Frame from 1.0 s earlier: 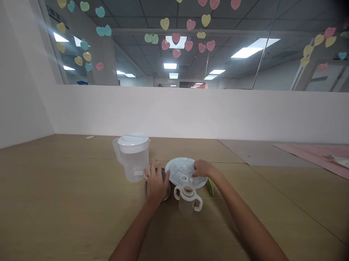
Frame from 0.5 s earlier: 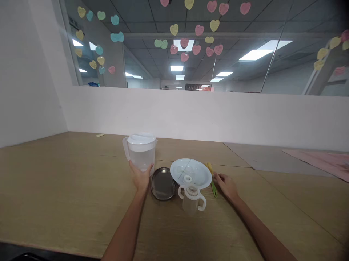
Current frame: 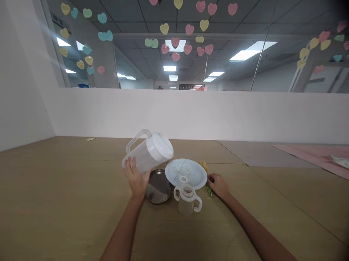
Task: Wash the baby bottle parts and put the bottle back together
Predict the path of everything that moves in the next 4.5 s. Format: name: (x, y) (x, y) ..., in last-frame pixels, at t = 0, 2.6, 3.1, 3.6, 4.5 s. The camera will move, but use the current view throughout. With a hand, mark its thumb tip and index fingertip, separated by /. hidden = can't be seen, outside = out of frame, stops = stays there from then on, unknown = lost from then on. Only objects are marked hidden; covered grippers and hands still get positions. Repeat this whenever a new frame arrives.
translucent lidded pitcher: (149, 153) hidden (135, 158) stops
yellow sponge brush with green handle: (207, 180) (207, 180) (207, 180) (212, 172) (199, 169)
clear nipple with weighted straw: hidden hidden hidden (185, 171) (174, 167)
right hand: (207, 178)/(208, 182) (208, 179)/(208, 181) (207, 177)/(207, 181) (208, 176)/(208, 181) (205, 178)/(200, 174)

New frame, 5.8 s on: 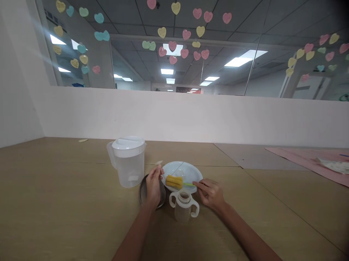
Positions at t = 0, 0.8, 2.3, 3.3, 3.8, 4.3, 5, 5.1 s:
yellow sponge brush with green handle: (185, 184) (198, 165) (198, 177) (197, 175) (197, 174) (205, 173) (201, 180) (200, 180)
clear nipple with weighted straw: (160, 168) (152, 177) (147, 182) stops
clear dome bottle cap: hidden hidden (175, 181) (178, 173) (176, 173) (160, 170) (156, 173) (156, 175)
left hand: (160, 167)/(163, 172) (153, 177)/(153, 179) (179, 185)/(181, 183) (178, 180)/(176, 169) (176, 178)/(175, 167) (162, 173)/(160, 164) (157, 177)/(155, 171) (158, 179)/(156, 173)
right hand: (199, 187)/(193, 184) (206, 172)/(206, 170) (211, 169)/(208, 171) unknown

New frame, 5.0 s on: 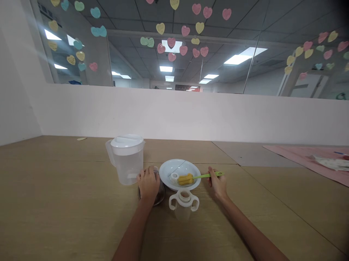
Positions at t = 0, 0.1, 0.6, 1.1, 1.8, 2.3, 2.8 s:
left hand: (155, 174)/(154, 168) (156, 176)/(155, 171) (174, 179)/(177, 182) (173, 179)/(172, 182) (170, 176)/(173, 174) (154, 177)/(159, 174) (153, 178)/(157, 175)

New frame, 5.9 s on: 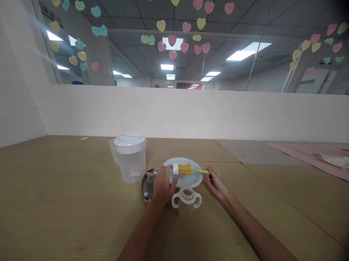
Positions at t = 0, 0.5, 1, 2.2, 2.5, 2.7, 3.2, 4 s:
yellow sponge brush with green handle: (196, 170) (199, 171) (201, 171) (205, 164) (205, 164) (209, 162) (203, 166) (195, 170)
baby bottle with white handles: (186, 202) (186, 202) (186, 202) (190, 202) (197, 203) (192, 193) (170, 171) (168, 169)
white screw collar ring: (175, 169) (153, 172) (157, 182) (156, 185) stops
left hand: (175, 176)/(174, 169) (157, 175)/(152, 168) (160, 184)/(158, 176) (194, 204)/(193, 187) (207, 211)/(199, 190) (202, 200)/(192, 179) (181, 175)/(178, 163) (178, 176)/(181, 166)

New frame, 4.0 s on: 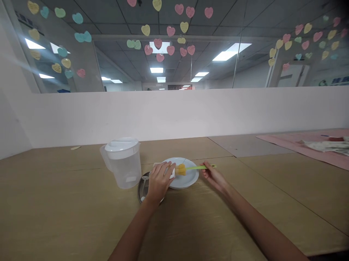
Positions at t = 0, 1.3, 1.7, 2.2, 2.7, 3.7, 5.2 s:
yellow sponge brush with green handle: (190, 168) (199, 170) (200, 172) (202, 176) stops
baby bottle with white handles: (164, 171) (188, 194) (188, 197) stops
clear nipple with weighted straw: (144, 182) (144, 182) (144, 182) (142, 180) (144, 178) (167, 172) (167, 177)
thin wire straw brush: (176, 172) (176, 172) (176, 172) (170, 175) (175, 169) (165, 149) hidden
left hand: (174, 176)/(176, 166) (195, 198)/(188, 180) (194, 198)/(187, 183) (145, 178)/(145, 179) (143, 182)/(144, 176) (168, 174)/(170, 171) (169, 176)/(173, 180)
right hand: (203, 163)/(201, 166) (206, 177)/(203, 176) (205, 179)/(205, 180) (185, 164)/(184, 166) (181, 164)/(176, 165) (168, 161)/(165, 161) (166, 165)/(160, 159)

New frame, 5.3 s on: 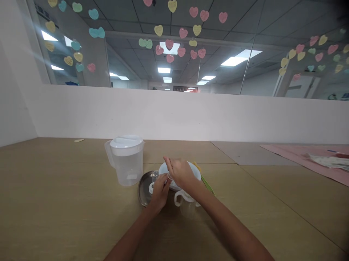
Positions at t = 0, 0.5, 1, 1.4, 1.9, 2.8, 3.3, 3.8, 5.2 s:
thin wire straw brush: hidden hidden hidden hidden hidden (185, 165) (183, 156) (178, 168) (184, 174)
left hand: (170, 176)/(174, 181) (168, 176)/(172, 180) (170, 175)/(172, 179) (170, 175)/(173, 178) (168, 173)/(171, 175) (171, 176)/(175, 176) (171, 178)/(174, 181) (170, 177)/(171, 175) (192, 203)/(190, 184)
right hand: (171, 171)/(162, 160) (164, 171)/(162, 167) (164, 159)/(167, 174) (166, 170)/(164, 170) (166, 170)/(168, 171) (175, 156)/(173, 162) (200, 136)/(198, 140) (188, 161)/(188, 155) (188, 174)/(184, 174)

